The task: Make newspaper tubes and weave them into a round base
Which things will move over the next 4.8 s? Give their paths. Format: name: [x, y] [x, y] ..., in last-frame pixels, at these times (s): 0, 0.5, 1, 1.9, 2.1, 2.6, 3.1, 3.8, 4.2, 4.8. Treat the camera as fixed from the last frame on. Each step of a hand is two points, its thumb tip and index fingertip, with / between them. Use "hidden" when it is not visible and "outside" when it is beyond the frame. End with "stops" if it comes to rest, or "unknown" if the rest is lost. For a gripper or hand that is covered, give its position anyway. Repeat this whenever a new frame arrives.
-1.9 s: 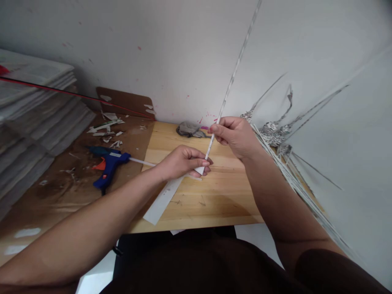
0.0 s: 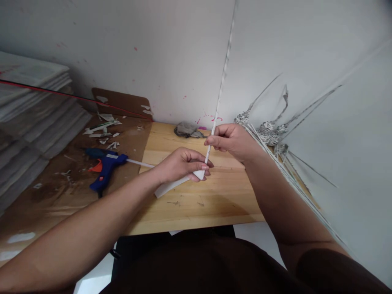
rolled newspaper tube: [222, 83] [227, 80] [237, 84] [238, 86] [246, 88] [253, 91] [271, 116] [276, 139] [260, 145] [219, 158]
left hand: [212, 167]/[212, 167] [211, 167]/[212, 166] [210, 166]/[212, 165] [209, 169]/[210, 167] [208, 170]/[210, 167] [206, 169]/[208, 166] [202, 160]/[201, 159] [162, 122]/[171, 129] [190, 136]/[188, 137] [175, 126]/[173, 129]
right hand: [204, 138]/[210, 145] [205, 141]/[209, 143] [205, 144]/[208, 145] [208, 145]/[207, 145] [207, 147]/[211, 148] [208, 154]/[207, 151] [199, 160]/[204, 156] [204, 139]/[209, 142] [190, 135]/[197, 139] [190, 173]/[188, 162]

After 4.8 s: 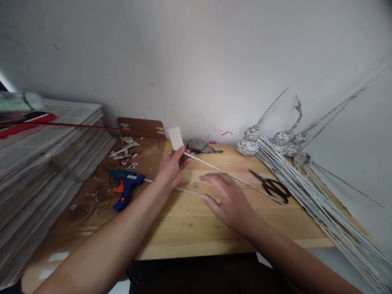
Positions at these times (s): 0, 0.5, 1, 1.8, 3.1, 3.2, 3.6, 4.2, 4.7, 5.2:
rolled newspaper tube: [232, 176] [229, 204] [219, 200] [207, 200] [210, 201] [211, 201] [209, 206] [212, 205] stops
left hand: [186, 146]/[185, 149] [186, 145]/[186, 149] [173, 146]/[181, 152] [165, 143]/[175, 152] [168, 143]/[178, 153] [169, 143]/[178, 153] [169, 142]/[177, 152] [167, 141]/[175, 151] [165, 142]/[175, 152] [169, 144]/[177, 153]
right hand: [203, 194]/[201, 182] [218, 187]/[215, 199] [204, 186]/[203, 192] [190, 179]/[189, 190] [187, 176]/[190, 185] [187, 180]/[191, 185] [192, 174]/[187, 189] [204, 190]/[200, 204] [193, 184]/[194, 189] [190, 182]/[191, 190]

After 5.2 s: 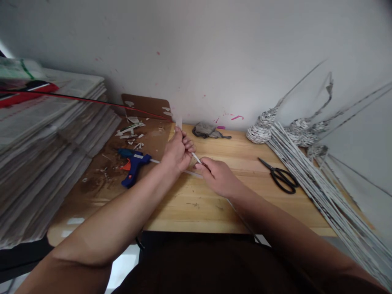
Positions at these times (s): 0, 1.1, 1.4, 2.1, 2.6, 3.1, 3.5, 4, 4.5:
right hand: [197, 165]/[197, 173] [194, 159]/[196, 165] [197, 154]/[196, 165] [207, 168]/[199, 187] [214, 179]/[214, 197] [213, 176]/[211, 189] [205, 170]/[201, 180] [199, 164]/[199, 170] [197, 158]/[193, 171]

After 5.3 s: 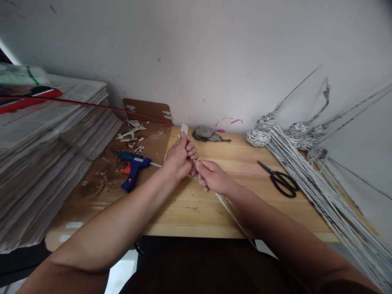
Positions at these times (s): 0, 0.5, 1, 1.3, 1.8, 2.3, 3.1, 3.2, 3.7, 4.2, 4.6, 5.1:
rolled newspaper tube: [218, 195] [216, 192] [217, 189] [218, 189] [218, 190] [217, 187] [219, 189] [219, 188] [220, 191] [220, 189] [220, 190] [220, 193]
left hand: [182, 129]/[189, 140] [175, 126]/[181, 136] [171, 122]/[179, 134] [170, 123]/[178, 134] [172, 124]/[180, 136] [172, 127]/[181, 137] [177, 130]/[185, 139] [179, 130]/[185, 139] [183, 129]/[188, 137] [174, 125]/[183, 136] stops
right hand: [194, 162]/[194, 174] [208, 175]/[207, 191] [215, 176]/[213, 196] [215, 182]/[215, 196] [212, 180]/[209, 191] [203, 174]/[206, 184] [197, 165]/[199, 169] [196, 163]/[198, 170] [196, 159]/[196, 168] [198, 167]/[200, 176] [205, 168]/[204, 184] [208, 174]/[208, 189]

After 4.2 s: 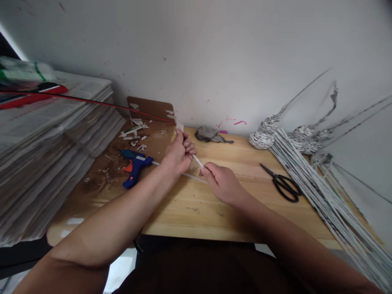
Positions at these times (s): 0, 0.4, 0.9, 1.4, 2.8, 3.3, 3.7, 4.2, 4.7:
rolled newspaper tube: [222, 191] [222, 192] [222, 195] [227, 195] [251, 169] [254, 169] [255, 168] [255, 170] [254, 172]
left hand: [178, 124]/[186, 136] [175, 125]/[184, 134] [176, 125]/[185, 136] [185, 131]/[190, 138] [203, 137]/[199, 141] [209, 143]/[201, 142] [210, 144]/[203, 141] [206, 139]/[202, 142] [205, 139]/[202, 142]
right hand: [201, 168]/[202, 177] [208, 169]/[206, 185] [210, 175]/[209, 190] [200, 164]/[201, 173] [210, 151]/[210, 157] [212, 151]/[211, 156] [211, 152]/[210, 151] [212, 151]/[211, 152] [213, 152]/[214, 153]

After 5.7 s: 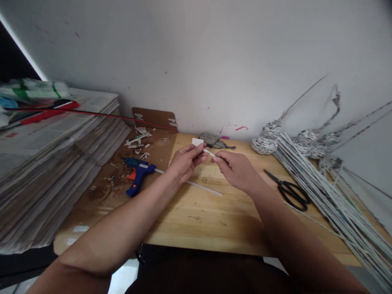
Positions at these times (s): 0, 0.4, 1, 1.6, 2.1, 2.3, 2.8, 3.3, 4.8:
rolled newspaper tube: [257, 185] [267, 191] [228, 226] [184, 257] [184, 261] [189, 261] [191, 262] [186, 255] [181, 257]
blue hot glue gun: [140, 170] [140, 170] [140, 170] [137, 171] [153, 167] [160, 171] [176, 169] [187, 174] [195, 181]
left hand: [204, 146]/[204, 146] [206, 142]/[207, 142] [172, 185]/[173, 186] [119, 220]/[120, 223] [117, 218]/[116, 221] [122, 215]/[120, 218] [129, 207]/[126, 201] [133, 201]/[135, 194] [141, 203]/[143, 196]
right hand: [215, 157]/[215, 166] [216, 156]/[217, 165] [185, 194]/[185, 208] [120, 180]/[145, 184] [146, 176]/[144, 181] [155, 184]/[155, 182] [171, 192]/[178, 187] [179, 204]/[182, 192] [188, 208]/[190, 212]

